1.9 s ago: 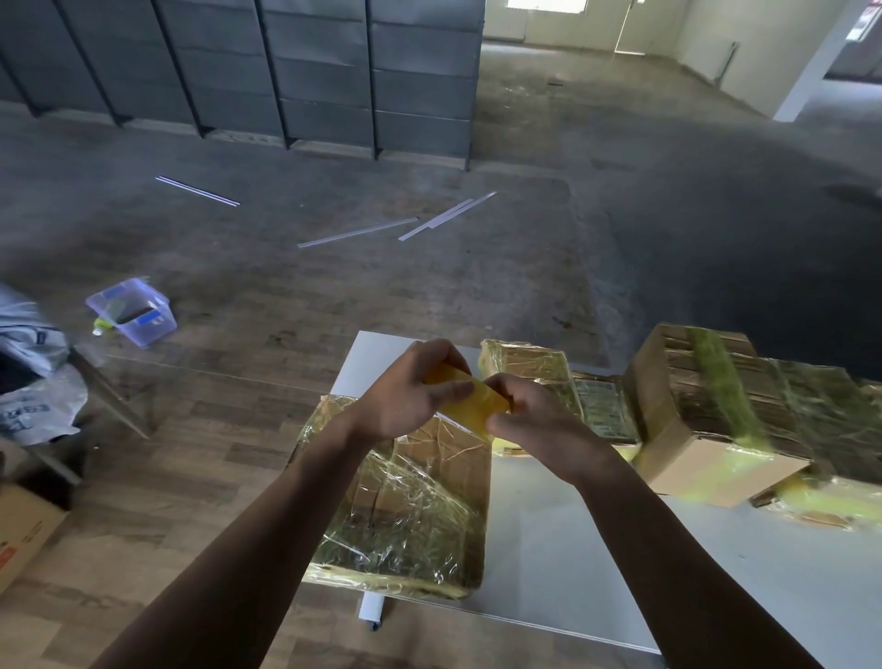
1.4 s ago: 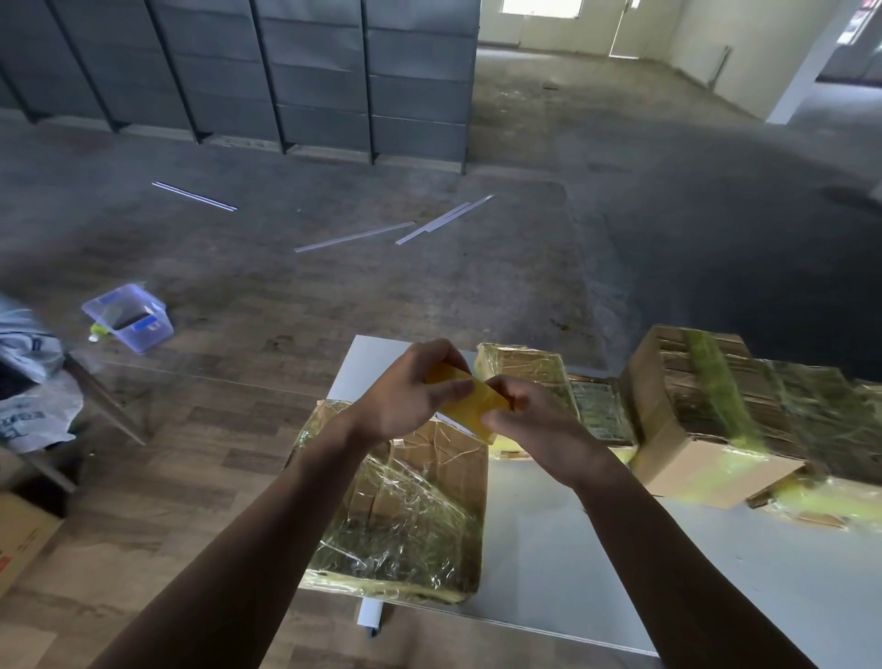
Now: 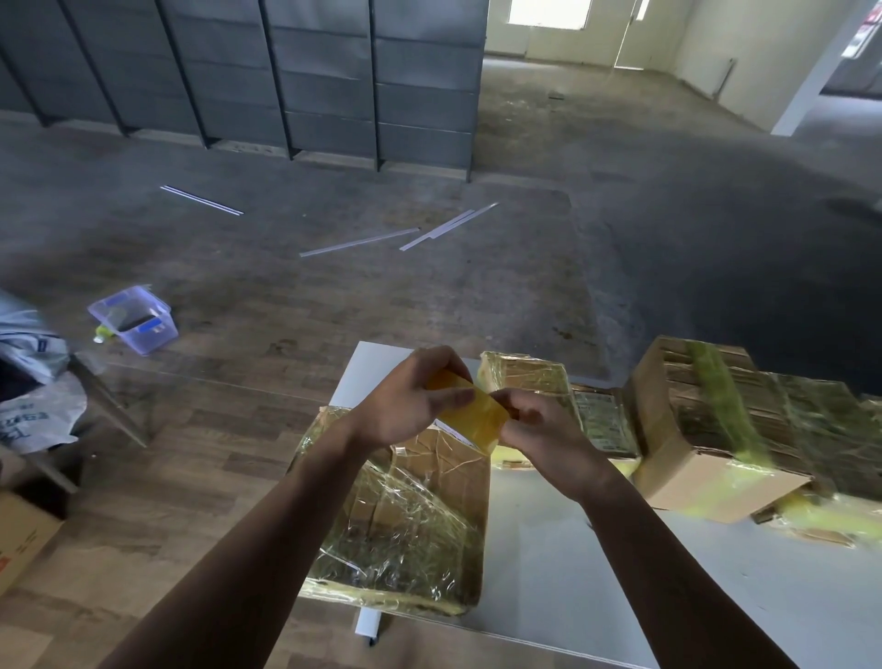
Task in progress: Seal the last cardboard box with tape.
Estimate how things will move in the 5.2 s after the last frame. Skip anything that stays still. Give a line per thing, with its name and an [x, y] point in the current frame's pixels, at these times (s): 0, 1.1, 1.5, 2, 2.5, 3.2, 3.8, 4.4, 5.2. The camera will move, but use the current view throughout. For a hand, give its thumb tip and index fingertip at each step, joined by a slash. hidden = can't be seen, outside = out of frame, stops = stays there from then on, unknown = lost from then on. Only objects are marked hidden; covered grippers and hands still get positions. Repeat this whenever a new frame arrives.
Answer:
yellow packing tape roll: [470, 414] [470, 411] [472, 409] [474, 405] [471, 411] [452, 433] [454, 424] [459, 417] [467, 419]
left hand: [472, 390]/[471, 385] [437, 382]/[437, 380] [438, 380]/[432, 384] [446, 386]/[445, 359] [439, 389]/[437, 375] [456, 420]/[434, 383] [448, 415]/[426, 392] [441, 421]/[431, 433] [457, 430]/[445, 432]
right hand: [485, 420]/[471, 410] [451, 435]/[475, 396] [454, 439]/[475, 394] [459, 435]/[482, 393] [458, 443]/[483, 403] [492, 381]/[487, 394] [463, 404]/[449, 408] [462, 404]/[475, 416] [479, 408]/[487, 417]

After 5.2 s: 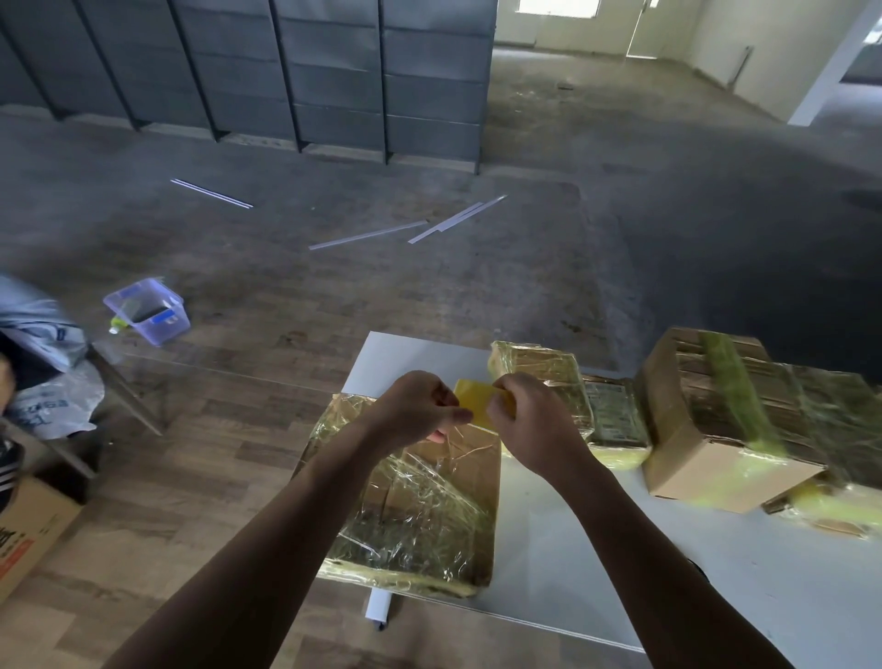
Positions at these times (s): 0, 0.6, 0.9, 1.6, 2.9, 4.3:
yellow packing tape roll: [480, 404] [483, 412] [484, 418] [486, 419] [490, 423] [485, 416]
left hand: [470, 414]/[459, 416] [460, 420]/[456, 428] [474, 403]/[458, 423] [463, 419]/[449, 426] [462, 411]/[462, 424] [440, 401]/[408, 406]
right hand: [492, 393]/[500, 403] [491, 401]/[497, 412] [501, 402]/[506, 416] [499, 408]/[507, 420] [505, 407]/[510, 419] [492, 414]/[491, 389]

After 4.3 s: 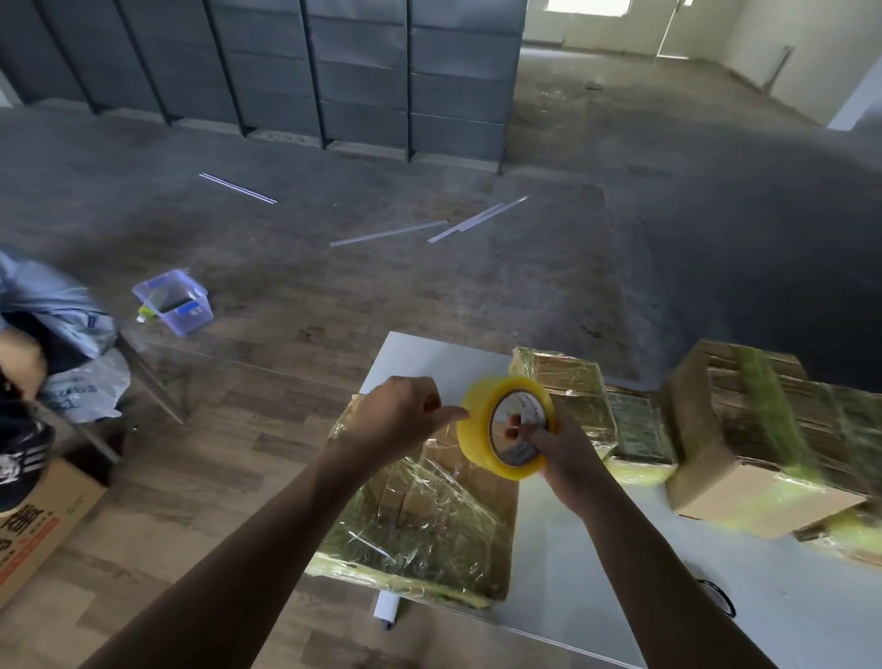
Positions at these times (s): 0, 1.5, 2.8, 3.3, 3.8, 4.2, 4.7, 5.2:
yellow packing tape roll: [507, 426] [425, 447] [433, 468] [412, 467] [412, 465] [411, 466] [411, 463] [450, 482]
flat tape-wrapped cardboard box: [418, 503] [418, 503] [418, 503] [418, 503] [418, 503] [418, 503] [418, 503] [435, 502]
left hand: [463, 409]/[430, 413] [344, 409]/[343, 416] [323, 417]/[327, 422] [333, 400]/[329, 426] [336, 422]/[327, 435] [350, 432]/[343, 444] [343, 433]/[339, 435] [377, 434]/[351, 429]
right hand: [514, 425]/[514, 399] [439, 457]/[443, 419] [416, 457]/[421, 407] [392, 457]/[408, 406] [392, 457]/[408, 407] [391, 459]/[408, 412] [398, 472]/[404, 411] [440, 486]/[441, 438]

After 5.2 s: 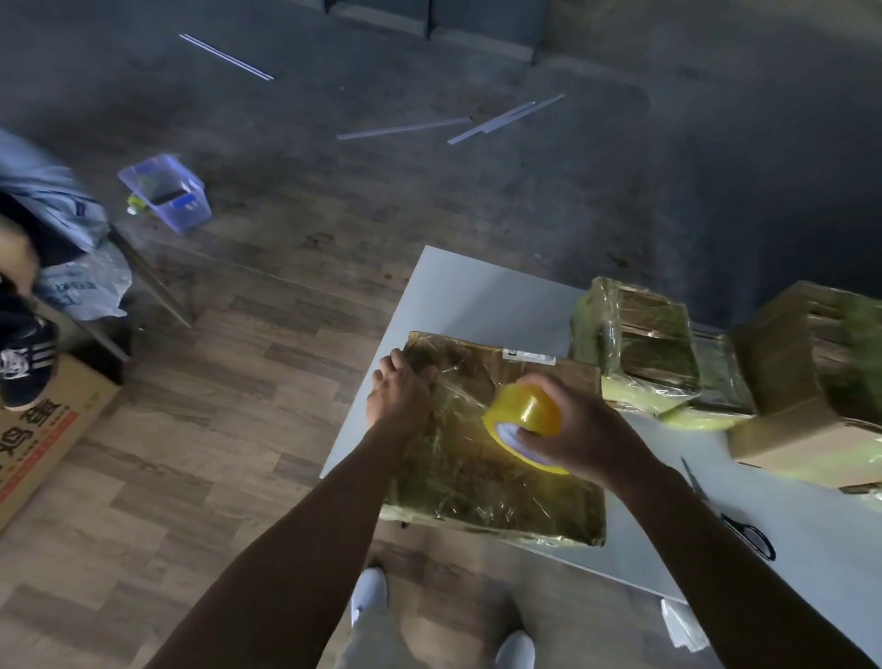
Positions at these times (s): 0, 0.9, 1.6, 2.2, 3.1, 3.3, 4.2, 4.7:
yellow packing tape roll: [526, 426] [600, 455] [646, 488] [658, 498] [642, 535] [632, 532] [646, 485] [692, 349]
flat tape-wrapped cardboard box: [496, 440] [511, 446] [510, 448] [508, 447] [523, 455] [526, 456] [564, 458] [688, 423]
left hand: [429, 363]/[397, 354] [460, 366]/[428, 328] [508, 407]/[486, 359] [522, 445]/[508, 442] [568, 494]/[570, 441] [604, 510]/[570, 442] [604, 500]/[613, 436] [593, 385]/[598, 321]
right hand: [514, 429]/[516, 377] [593, 461]/[580, 402] [637, 500]/[621, 444] [646, 504]/[633, 447] [630, 529]/[605, 474] [622, 526]/[598, 475] [642, 496]/[629, 439] [701, 349]/[735, 272]

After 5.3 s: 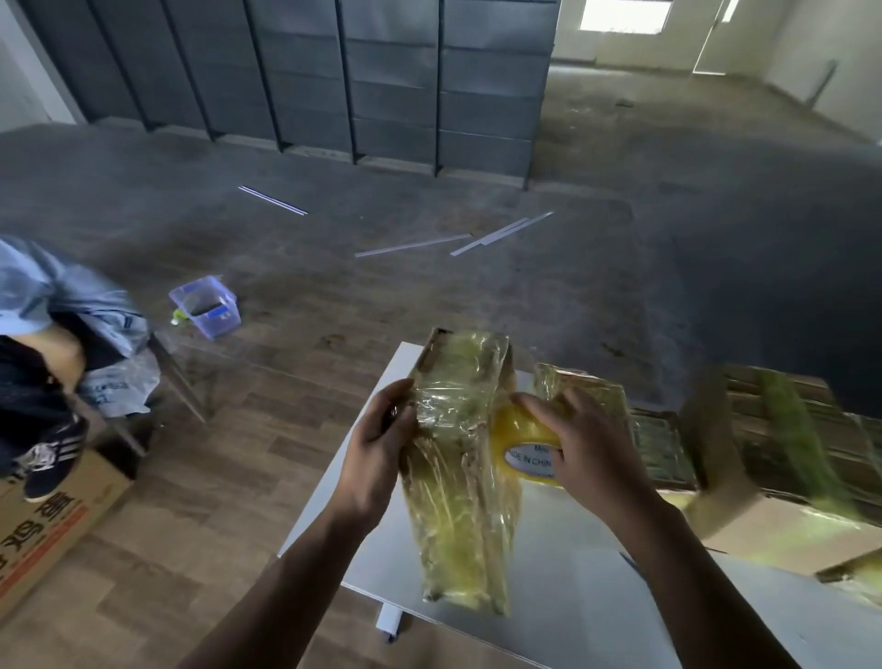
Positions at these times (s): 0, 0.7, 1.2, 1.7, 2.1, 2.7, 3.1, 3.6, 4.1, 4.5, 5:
yellow packing tape roll: [531, 440] [450, 450] [467, 484] [442, 478] [471, 505] [506, 513] [526, 515] [576, 550] [558, 564] [558, 564] [567, 490]
flat tape-wrapped cardboard box: [459, 462] [405, 466] [409, 455] [418, 452] [420, 480] [416, 479] [420, 475] [421, 478] [426, 478] [429, 477] [444, 445]
left hand: [410, 407]/[416, 380] [413, 464]/[389, 405] [386, 465]/[356, 415] [348, 428]/[336, 426] [324, 473]/[316, 477] [379, 500]/[373, 484] [427, 493]/[417, 497] [453, 506]/[412, 484] [477, 531]/[468, 524] [491, 546]/[513, 500] [477, 501]/[506, 446]
right hand: [545, 456]/[516, 398] [458, 464]/[433, 391] [470, 497]/[452, 437] [457, 506]/[441, 440] [494, 514]/[454, 458] [497, 522]/[494, 467] [521, 525]/[527, 467] [563, 562]/[563, 512] [549, 563]/[549, 519] [547, 572]/[552, 529] [584, 501]/[568, 442]

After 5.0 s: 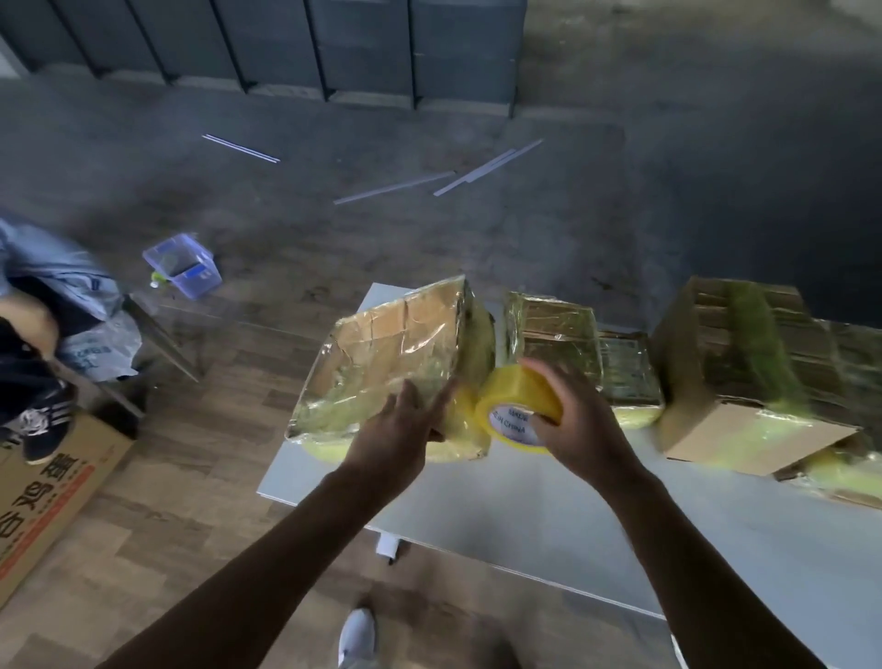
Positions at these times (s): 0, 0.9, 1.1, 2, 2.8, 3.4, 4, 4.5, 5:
yellow packing tape roll: [518, 407] [497, 360] [480, 358] [466, 404] [372, 409] [428, 421] [475, 425] [511, 463] [513, 470]
flat tape-wrapped cardboard box: [395, 372] [409, 357] [398, 356] [369, 356] [372, 402] [390, 413] [381, 412] stops
left hand: [432, 425]/[457, 368] [363, 384]/[371, 332] [354, 387]/[355, 321] [365, 380]/[367, 325] [306, 431]/[298, 381] [321, 506]/[326, 415] [360, 510]/[375, 417] [392, 465]/[391, 405] [430, 489]/[467, 428]
right hand: [535, 415]/[519, 360] [518, 370]/[500, 308] [501, 362]/[488, 304] [490, 420]/[459, 356] [387, 419]/[369, 363] [440, 431]/[406, 383] [480, 439]/[470, 387] [498, 468]/[494, 421] [501, 469]/[513, 426]

